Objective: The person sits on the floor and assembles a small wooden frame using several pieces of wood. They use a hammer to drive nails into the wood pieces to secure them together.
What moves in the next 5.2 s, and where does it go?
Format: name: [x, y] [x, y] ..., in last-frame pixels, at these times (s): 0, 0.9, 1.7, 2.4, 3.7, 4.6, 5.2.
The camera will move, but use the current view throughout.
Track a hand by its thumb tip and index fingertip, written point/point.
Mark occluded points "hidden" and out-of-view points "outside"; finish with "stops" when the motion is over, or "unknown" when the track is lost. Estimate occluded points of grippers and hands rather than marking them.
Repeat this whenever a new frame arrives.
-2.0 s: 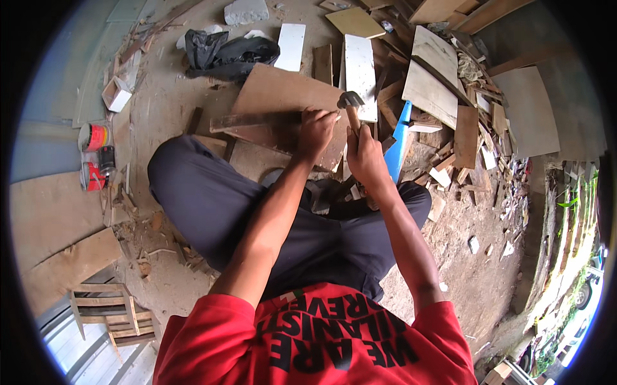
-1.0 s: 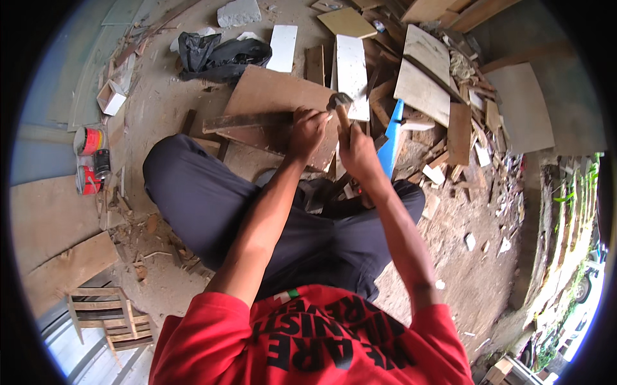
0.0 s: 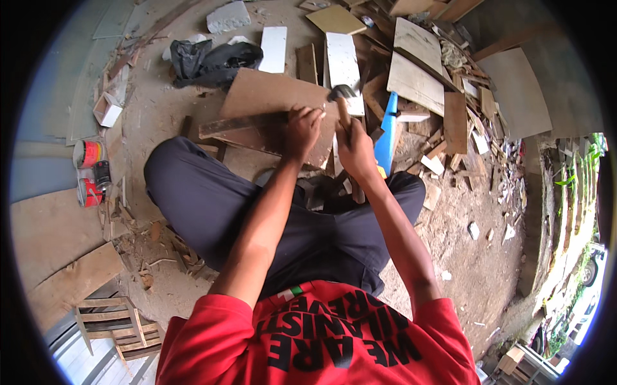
claw hammer with wooden handle: [346, 121] [357, 130] [352, 123] [360, 126] [359, 117] [368, 123] [346, 124]
right hand: [338, 131]/[347, 127] [349, 166]/[342, 179] [350, 161]/[346, 177] [358, 156]/[352, 174] [353, 162]/[343, 177] [354, 163]/[347, 173] [350, 159]/[344, 171]

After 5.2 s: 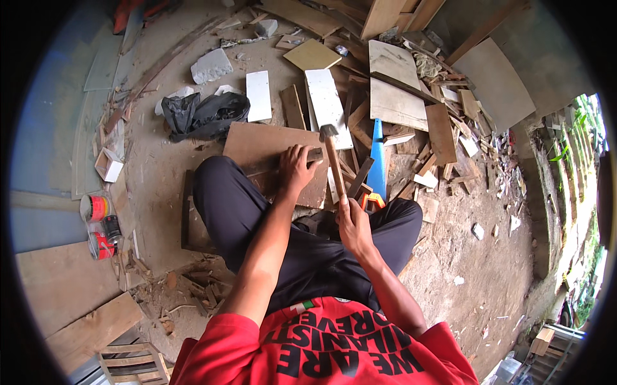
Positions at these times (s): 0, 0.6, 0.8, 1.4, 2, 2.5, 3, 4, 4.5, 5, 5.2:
claw hammer with wooden handle: [335, 165] [342, 167] [330, 175] [335, 167] [350, 159] [332, 172] [338, 170] [338, 164] [350, 152] [339, 160] [336, 163]

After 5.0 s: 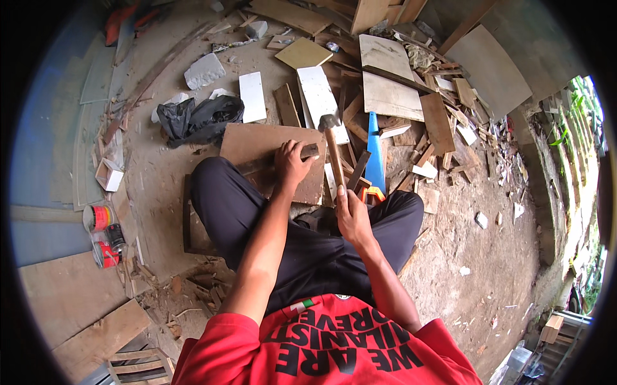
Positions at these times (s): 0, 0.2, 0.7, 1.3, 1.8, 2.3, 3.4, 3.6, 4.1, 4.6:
claw hammer with wooden handle: [335, 155] [331, 158] [330, 161] [340, 147] [333, 158] [330, 167] [335, 157] [329, 165] [333, 167] [327, 162]

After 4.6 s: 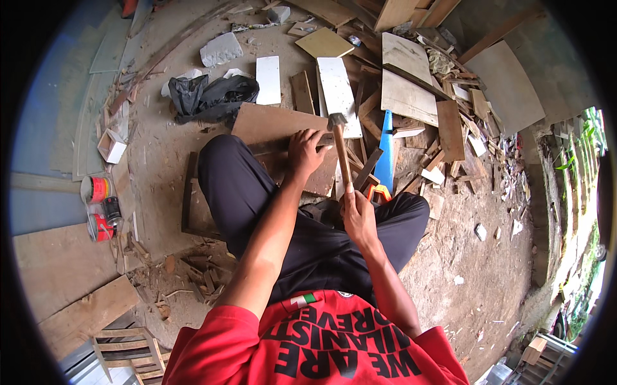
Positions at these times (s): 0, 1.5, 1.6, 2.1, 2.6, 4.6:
claw hammer with wooden handle: [342, 154] [355, 141] [351, 148] [356, 151] [347, 157] [385, 129]
right hand: [349, 187]/[345, 204] [357, 178]/[350, 198] [355, 181]/[349, 200] [359, 185]/[350, 201] [354, 184]/[350, 204] [375, 176]/[364, 187]

